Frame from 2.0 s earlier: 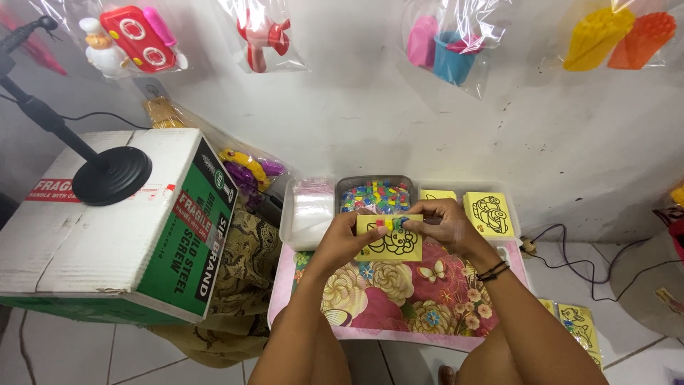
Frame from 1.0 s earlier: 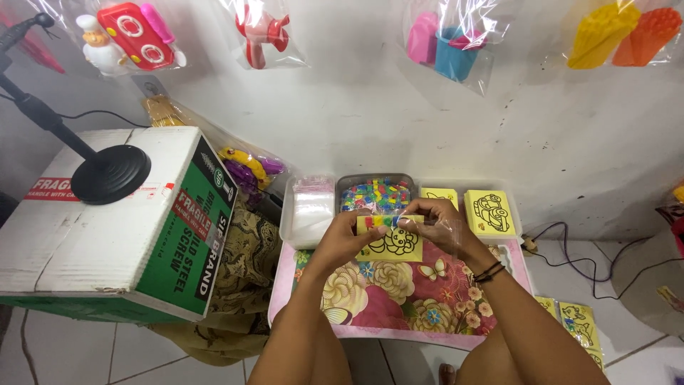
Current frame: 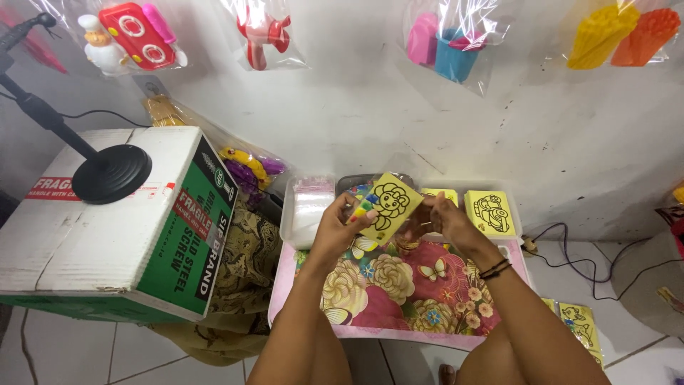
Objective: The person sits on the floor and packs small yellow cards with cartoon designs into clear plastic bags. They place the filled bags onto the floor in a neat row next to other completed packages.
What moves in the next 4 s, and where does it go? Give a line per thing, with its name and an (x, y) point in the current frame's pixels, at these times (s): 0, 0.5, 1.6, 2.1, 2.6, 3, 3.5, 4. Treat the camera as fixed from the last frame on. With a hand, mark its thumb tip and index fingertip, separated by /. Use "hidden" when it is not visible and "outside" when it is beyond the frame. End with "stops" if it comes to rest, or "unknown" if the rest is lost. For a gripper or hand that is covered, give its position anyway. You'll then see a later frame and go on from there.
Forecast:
bagged yellow mermaid card with colored packets: (386, 209) (401, 228) (396, 223) (394, 234) (395, 240) (389, 242) stops
left hand: (374, 214)/(360, 212) (373, 211)/(358, 186) (370, 210)/(370, 208) (365, 209)/(366, 211) (383, 223)/(372, 196) (370, 222)/(373, 202) stops
right hand: (439, 186)/(412, 213) (417, 216)/(416, 223) (414, 212)/(410, 202) (414, 211)/(408, 212) (413, 213)/(408, 217) (416, 220)/(402, 201) stops

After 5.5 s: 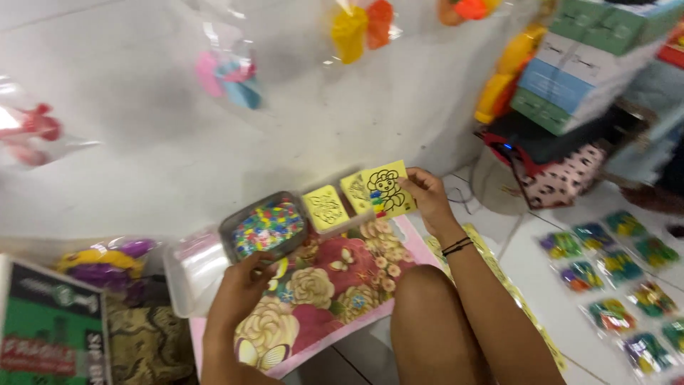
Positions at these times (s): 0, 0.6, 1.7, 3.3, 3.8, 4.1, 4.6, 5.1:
bagged yellow mermaid card with colored packets: (388, 189) (506, 268) (460, 267) (445, 260) (447, 261) (447, 261) (450, 259) hidden
left hand: (275, 272)/(275, 261) (275, 271)/(274, 262) (249, 285)/(246, 278) unknown
right hand: (401, 182)/(397, 177) (518, 263)/(523, 264) (473, 274)/(471, 258) (434, 250)/(443, 241) (436, 249)/(445, 240) (437, 248)/(447, 240) (449, 209)/(458, 195) (307, 229)/(296, 223)

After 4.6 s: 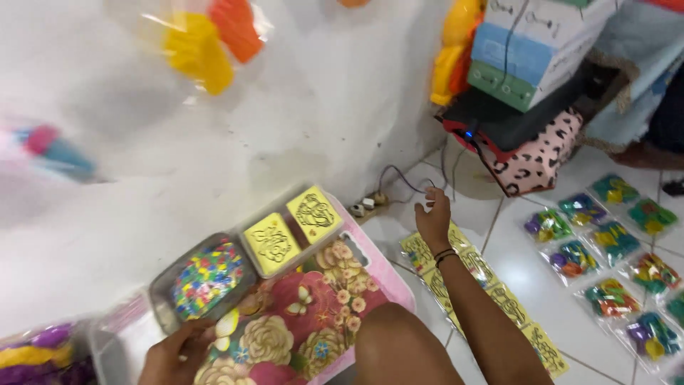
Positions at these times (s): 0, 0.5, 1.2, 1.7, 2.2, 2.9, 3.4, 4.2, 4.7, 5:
clear plastic bag: hidden hidden hidden (140, 340) (148, 340) (110, 366) (211, 319) (204, 294) (202, 310) (193, 315)
left hand: (210, 342)/(208, 328) (185, 360)/(188, 348) (141, 367)/(142, 360) (167, 350)/(154, 339) (160, 343)/(162, 340) (120, 338)/(126, 341) (265, 366)/(266, 365) (209, 314)/(159, 270) (205, 324)/(210, 320) (196, 318)/(203, 317)
right hand: (418, 206)/(426, 189) (230, 285)/(218, 278) (238, 341)/(250, 325) (241, 352)/(251, 341) (242, 354)/(252, 344) (199, 318)/(215, 342) (237, 287)/(236, 282) (229, 276)/(229, 264) (216, 270)/(217, 262) (195, 300)/(194, 289)

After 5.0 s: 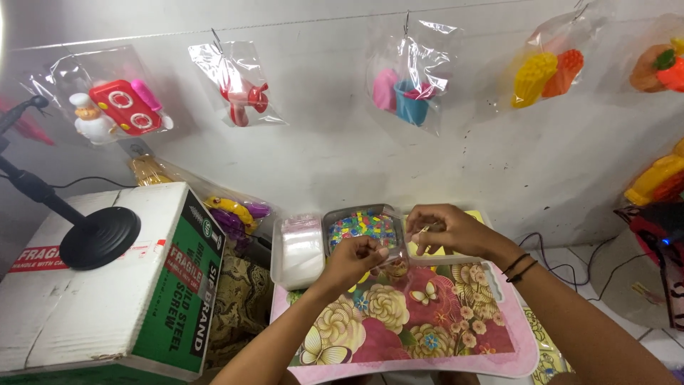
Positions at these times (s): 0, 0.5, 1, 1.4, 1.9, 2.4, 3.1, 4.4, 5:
clear plastic bag: (394, 249) (407, 234) (414, 251) (411, 252) (410, 250) (398, 242) (398, 248) (390, 261) (388, 263)
yellow card with car drawing: (469, 229) (469, 229) (469, 229) (469, 229) (469, 229) (469, 229) (465, 227) (456, 222) (450, 219)
left hand: (384, 253)/(384, 256) (408, 262)/(402, 259) (419, 249)/(417, 252) (419, 247)/(411, 251) (411, 253)/(402, 257) (400, 248)/(396, 251) (404, 253)/(398, 256) (393, 258)/(387, 259) (392, 260)/(387, 259)
right hand: (416, 239)/(411, 232) (430, 216)/(416, 219) (431, 220)/(422, 231) (429, 218)/(425, 235) (433, 214)/(433, 243) (452, 224)/(449, 222) (462, 243)/(454, 233) (483, 211)/(465, 204) (468, 209)/(475, 183)

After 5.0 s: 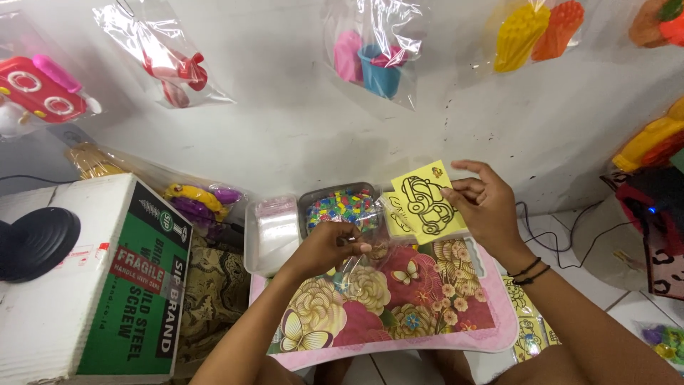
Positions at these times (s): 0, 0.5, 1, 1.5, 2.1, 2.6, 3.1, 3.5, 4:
clear plastic bag: (361, 255) (359, 260) (361, 263) (360, 268) (359, 269) (359, 269) (363, 267) stops
yellow card with car drawing: (429, 202) (437, 221) (435, 229) (423, 251) (424, 253) (418, 262) (412, 266) stops
left hand: (365, 251)/(360, 250) (363, 254)/(360, 253) (363, 258)/(361, 257) (368, 265)/(365, 261) (368, 264)/(368, 260) (368, 269)/(365, 270) (372, 277)/(376, 278) (373, 277)/(374, 283) (375, 275)/(374, 273)
right hand: (445, 194)/(453, 164) (441, 199)/(438, 189) (438, 205)/(431, 196) (422, 228)/(413, 224) (424, 231)/(413, 228) (417, 242)/(405, 233) (414, 245)/(399, 241) (412, 246)/(400, 248) (409, 248)/(404, 251)

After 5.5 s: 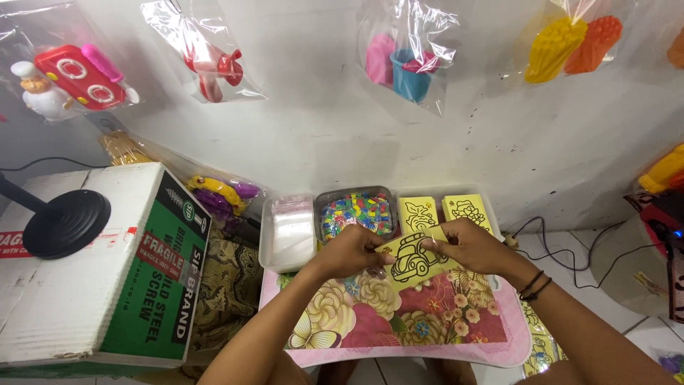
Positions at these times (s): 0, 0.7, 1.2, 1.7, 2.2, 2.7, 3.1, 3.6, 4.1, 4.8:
clear plastic bag: (382, 267) (374, 262) (373, 262) (375, 264) (376, 267) (382, 269) (386, 271) (386, 266) (391, 262) (397, 231)
yellow card with car drawing: (415, 257) (439, 238) (432, 243) (426, 253) (424, 257) (415, 261) (417, 260) (413, 256) (408, 258) (417, 228)
left hand: (389, 265)/(390, 259) (380, 260)/(382, 257) (382, 259)/(382, 259) (388, 262)/(386, 263) (390, 265)/(395, 249) (390, 263)/(395, 250) (396, 272)/(402, 250) (391, 269)/(398, 245) (385, 264)/(392, 246) (382, 239)/(382, 229)
right hand: (426, 240)/(449, 259) (456, 222)/(470, 242) (450, 227)/(466, 244) (437, 236)/(443, 254) (442, 246)/(425, 240) (430, 255)/(423, 261) (433, 251)/(421, 248) (429, 249)/(419, 235) (427, 248)/(430, 256) (432, 225)/(452, 239)

